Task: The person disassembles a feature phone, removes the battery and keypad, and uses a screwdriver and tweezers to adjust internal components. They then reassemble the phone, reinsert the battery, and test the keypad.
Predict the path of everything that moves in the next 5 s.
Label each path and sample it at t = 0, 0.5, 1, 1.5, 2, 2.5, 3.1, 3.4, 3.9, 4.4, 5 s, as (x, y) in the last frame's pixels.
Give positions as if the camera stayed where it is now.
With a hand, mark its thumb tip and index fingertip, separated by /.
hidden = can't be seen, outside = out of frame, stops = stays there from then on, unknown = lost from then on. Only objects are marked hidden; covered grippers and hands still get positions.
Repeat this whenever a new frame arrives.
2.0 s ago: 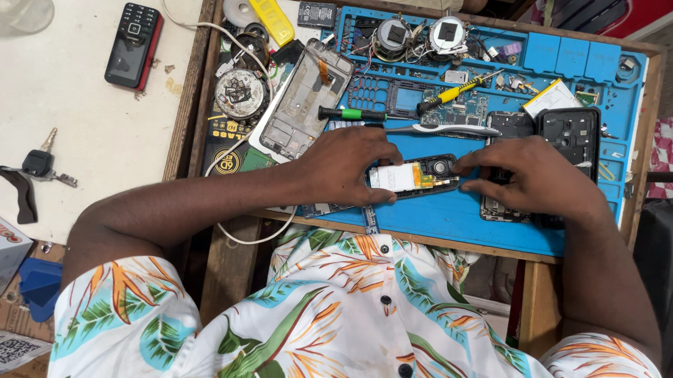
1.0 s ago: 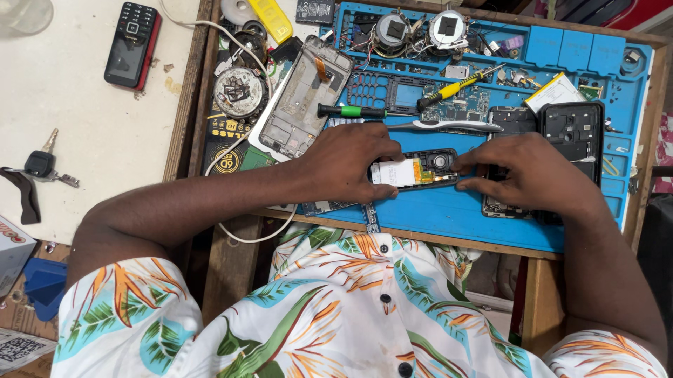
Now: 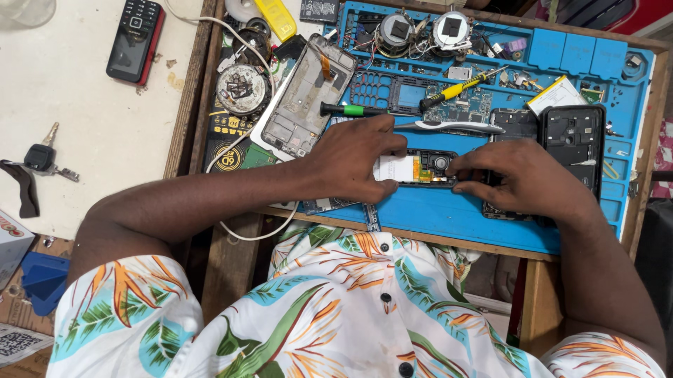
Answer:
left hand: (389, 188)/(394, 155) (393, 184)/(394, 149) (392, 186)/(395, 150) (388, 185)/(393, 150) (395, 185)/(401, 149) (395, 182)/(401, 149) (394, 178)/(401, 146) (395, 178)/(402, 144) (396, 176)/(403, 143) (395, 175)/(404, 139) (377, 177)/(408, 129)
right hand: (459, 193)/(455, 169) (460, 192)/(453, 174) (459, 194)/(450, 172) (463, 197)/(452, 174) (457, 198)/(452, 170) (465, 197)/(458, 168) (470, 184)/(460, 168) (471, 181)/(461, 164) (466, 178)/(455, 154) (462, 176)/(450, 152) (464, 194)/(462, 142)

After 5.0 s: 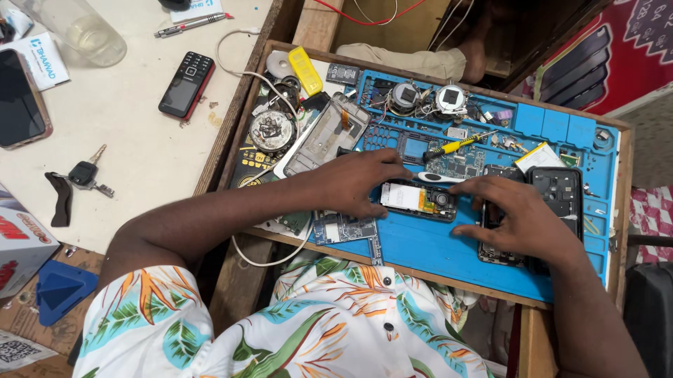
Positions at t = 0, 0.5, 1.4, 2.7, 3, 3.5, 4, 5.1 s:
left hand: (380, 216)/(409, 176) (376, 196)/(397, 180) (376, 195)/(392, 180) (386, 197)/(389, 188) (382, 190)/(398, 179) (383, 191)/(394, 181) (380, 189)/(397, 178) (374, 195)/(398, 179)
right hand: (458, 236)/(456, 191) (452, 232)/(446, 192) (447, 234)/(443, 193) (449, 234)/(444, 203) (449, 234)/(443, 203) (431, 237)/(428, 197) (420, 228)/(427, 187) (399, 227)/(401, 193)

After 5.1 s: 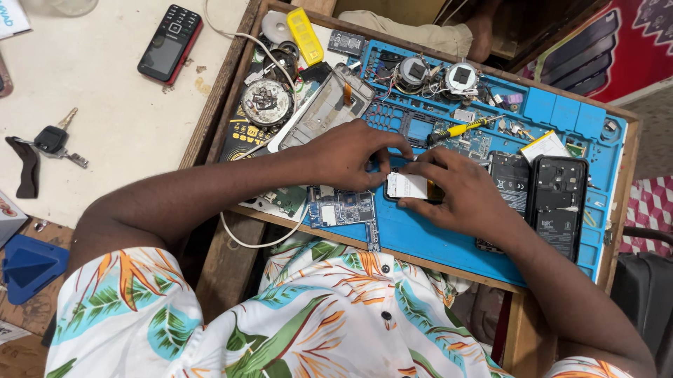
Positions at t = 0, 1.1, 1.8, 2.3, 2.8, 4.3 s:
left hand: (378, 174)/(404, 158) (381, 176)/(417, 138) (377, 169)/(417, 140) (383, 170)/(414, 143) (381, 168)/(421, 139) (392, 157)/(416, 143)

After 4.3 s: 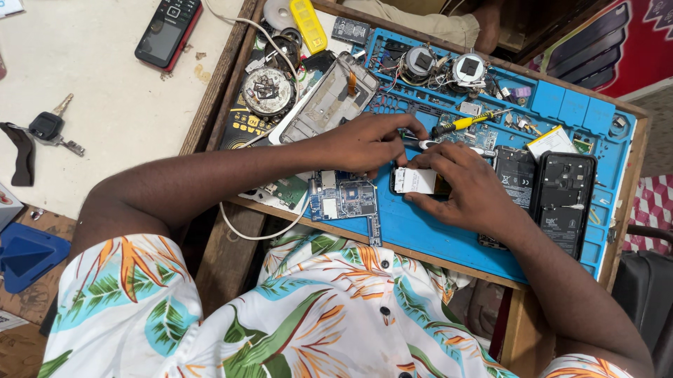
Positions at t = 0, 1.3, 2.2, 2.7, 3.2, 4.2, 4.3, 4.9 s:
left hand: (397, 149)/(422, 135) (399, 153)/(412, 144) (391, 179)/(413, 151) (390, 179)/(411, 153) (388, 171)/(397, 160) (393, 165)/(401, 155) (395, 169)/(399, 157) (405, 175)/(404, 162)
right hand: (409, 201)/(414, 166) (409, 202)/(414, 167) (424, 200)/(427, 165) (490, 157)/(476, 145) (474, 169)/(470, 156) (459, 176)/(461, 163) (458, 177)/(459, 164) (449, 193)/(450, 170)

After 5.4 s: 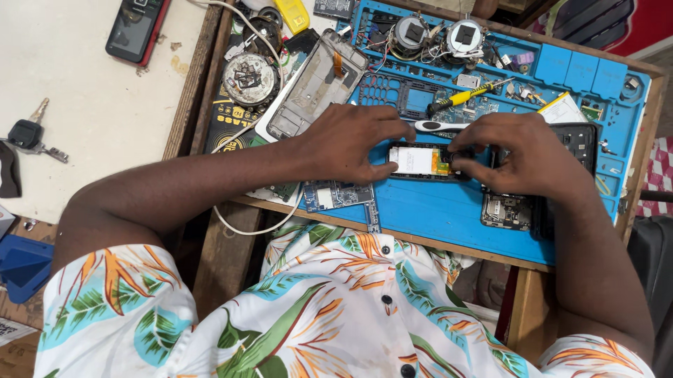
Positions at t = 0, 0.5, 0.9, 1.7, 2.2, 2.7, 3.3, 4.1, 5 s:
opened black feature phone: (430, 162) (429, 161) (433, 163) (433, 165) (432, 164) (432, 161) (432, 160) (438, 171) (405, 108)
left hand: (390, 169)/(406, 140) (390, 166)/(408, 135) (394, 169)/(397, 146) (385, 181)/(395, 146) (393, 185)/(395, 145) (392, 180)/(392, 145) (392, 179)/(392, 146) (415, 188)/(426, 138) (410, 101)/(410, 80)
right hand: (458, 169)/(456, 150) (448, 171)/(446, 156) (451, 171)/(444, 155) (422, 189)/(415, 153) (435, 184)/(420, 143) (460, 177)/(456, 143) (461, 177)/(450, 143) (463, 191)/(448, 143) (596, 115)/(654, 80)

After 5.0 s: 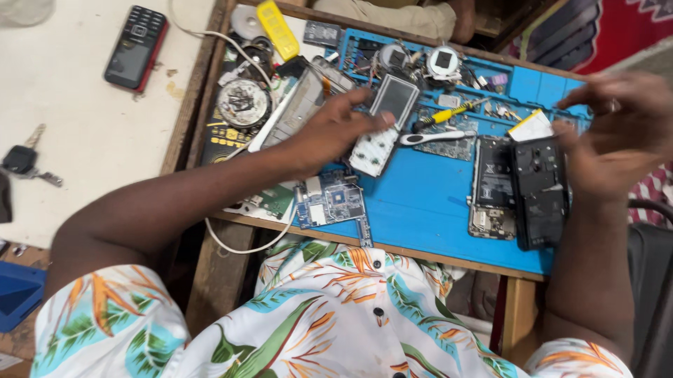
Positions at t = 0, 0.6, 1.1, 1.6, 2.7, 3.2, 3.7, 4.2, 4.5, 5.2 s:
opened black feature phone: (384, 125) (322, 49) (283, 19) (276, 18) (289, 31) (292, 35) (294, 36) (295, 36) (299, 38) (309, 33)
green and black screwdriver: (358, 136) (358, 136) (358, 136) (358, 136) (354, 135) (365, 118) (367, 132) (367, 132) (367, 132) hidden
white and gray toothbrush: (424, 138) (424, 138) (424, 138) (366, 147) (389, 136) (380, 128) (386, 135) (385, 154) stops
left hand: (388, 119)/(387, 99) (315, 25)/(332, 22) outside/(274, 1) outside/(286, 2) outside/(302, 12) (266, 5)/(307, 18) (270, 4)/(306, 18) (274, 7)/(309, 20) (282, 6)/(312, 22) (287, 7)/(325, 10)
right hand: (556, 126)/(602, 94) (518, 124)/(530, 122) (430, 178)/(428, 164) (369, 171)/(346, 151) (381, 147)/(384, 128) (394, 139)/(399, 123) (400, 147)/(405, 130) (413, 130)/(409, 104) (401, 144)/(393, 101) (347, 153)/(341, 128)

